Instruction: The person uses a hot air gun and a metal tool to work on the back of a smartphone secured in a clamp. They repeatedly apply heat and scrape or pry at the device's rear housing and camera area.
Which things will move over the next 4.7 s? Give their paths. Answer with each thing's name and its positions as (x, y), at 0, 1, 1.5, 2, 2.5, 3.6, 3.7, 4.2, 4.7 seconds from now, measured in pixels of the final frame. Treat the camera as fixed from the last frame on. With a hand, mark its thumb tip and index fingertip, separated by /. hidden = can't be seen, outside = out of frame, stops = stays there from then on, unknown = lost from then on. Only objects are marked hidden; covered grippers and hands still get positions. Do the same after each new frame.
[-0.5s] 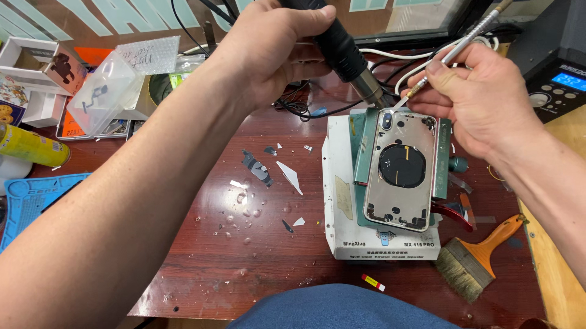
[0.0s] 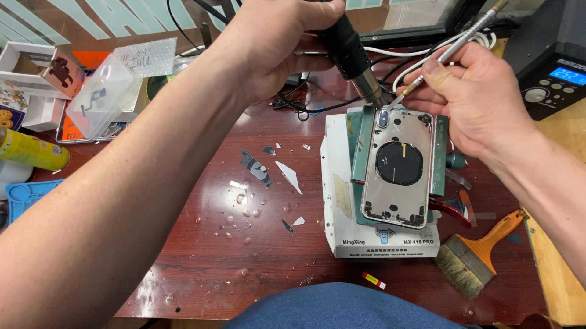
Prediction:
black hot air gun: (341, 46) (336, 40) (334, 41) (324, 46) (314, 48) (318, 35) (316, 35) (312, 41) (308, 49)
metal craft knife: (450, 53) (437, 39) (411, 38) (413, 31) (421, 43) (385, 30) (379, 33) (360, 35) (354, 38)
left hand: (338, 3)/(339, 15) (330, 5)/(329, 10) (326, 4)/(326, 10) (311, 9)/(312, 14) (296, 14)/(294, 17) (316, 14)/(315, 17) (316, 15)/(313, 17) (311, 20)/(308, 25) (307, 29)/(302, 33)
right hand: (429, 61)/(424, 59) (418, 55)/(417, 53) (404, 44)/(398, 44) (412, 26)/(407, 31) (412, 47)/(408, 48) (382, 46)/(375, 46) (376, 52)/(372, 53) (362, 57)/(352, 60) (361, 57)/(351, 64)

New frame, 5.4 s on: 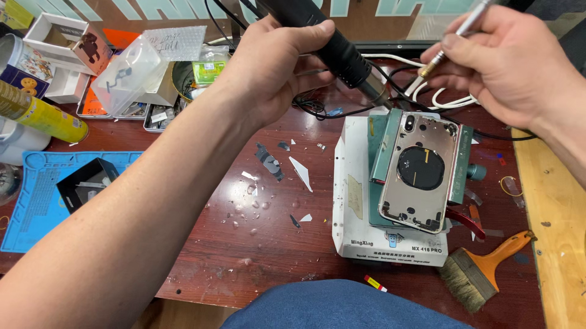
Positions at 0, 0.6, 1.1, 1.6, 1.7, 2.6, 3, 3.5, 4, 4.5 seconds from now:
black hot air gun: (333, 48) (353, 53) (349, 53) (348, 53) (347, 53) (342, 56) (352, 54) (350, 56) (363, 56) (360, 56)
metal craft knife: (455, 37) (481, 65) (469, 64) (444, 54) (440, 53) (562, 57) (521, 102) (478, 119) (477, 116) (477, 108)
left hand: (327, 28)/(320, 30) (349, 27)/(340, 30) (345, 31)/(338, 34) (344, 31)/(338, 33) (342, 30)/(337, 32) (331, 25)/(324, 28) (343, 19)/(340, 24) (341, 22)/(338, 30) (351, 24)/(345, 26) (349, 21)/(341, 23)
right hand: (449, 38)/(443, 34) (460, 74)/(454, 72) (452, 71)/(450, 65) (435, 60)/(431, 55) (432, 58)/(426, 53) (563, 65)/(532, 35) (514, 90)/(502, 69) (473, 128)/(449, 112) (479, 121)/(449, 115) (476, 119)/(456, 106)

